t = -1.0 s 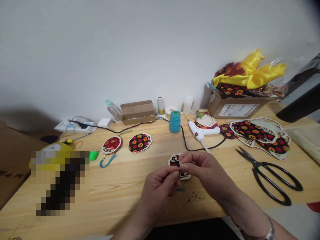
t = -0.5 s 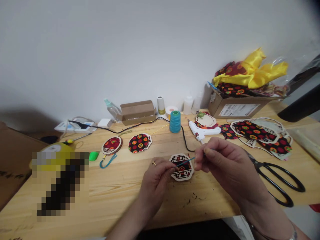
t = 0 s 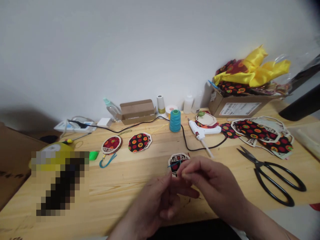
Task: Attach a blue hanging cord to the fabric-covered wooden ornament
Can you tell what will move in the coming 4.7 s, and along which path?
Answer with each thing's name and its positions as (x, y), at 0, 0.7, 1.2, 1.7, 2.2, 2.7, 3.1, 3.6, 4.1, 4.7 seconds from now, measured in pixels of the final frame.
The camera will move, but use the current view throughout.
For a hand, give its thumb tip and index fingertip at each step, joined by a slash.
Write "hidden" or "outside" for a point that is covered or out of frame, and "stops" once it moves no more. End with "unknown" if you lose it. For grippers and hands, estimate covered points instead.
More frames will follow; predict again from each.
blue cord: (175, 167) (174, 188) (173, 197) (169, 195) (169, 196) (169, 198) (170, 198) (171, 198) (171, 198) (166, 193)
large black scissors: (269, 173) (269, 173) (269, 173) (269, 173) (267, 173) (235, 194) (209, 193) (209, 191) (208, 190) (242, 191)
left hand: (174, 172)/(188, 188) (174, 167)/(176, 169) (172, 164)/(175, 166) (169, 164)/(172, 165) (170, 165)/(172, 167) (171, 167)/(174, 169) (172, 171)/(177, 172) (174, 173)/(178, 179) (174, 173)/(178, 182) (163, 162)/(167, 163)
right hand: (188, 172)/(186, 178) outside outside (252, 169)/(250, 170) (269, 176)/(268, 171) (230, 204)/(224, 194) (199, 204)/(208, 199) (196, 202)/(207, 199) (199, 196)/(205, 204) (240, 194)/(241, 196)

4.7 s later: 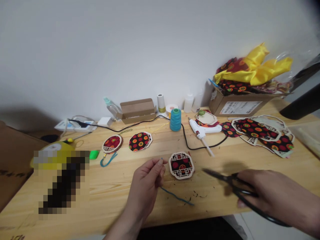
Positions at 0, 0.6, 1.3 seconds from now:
blue cord: (167, 191) (172, 193) (181, 192)
large black scissors: (242, 189) (265, 174) (265, 174)
left hand: (164, 161)/(167, 162) (154, 155)/(178, 157) (168, 166)/(184, 162)
right hand: (240, 192)/(241, 194) (203, 172)/(196, 166) (179, 177)/(183, 182)

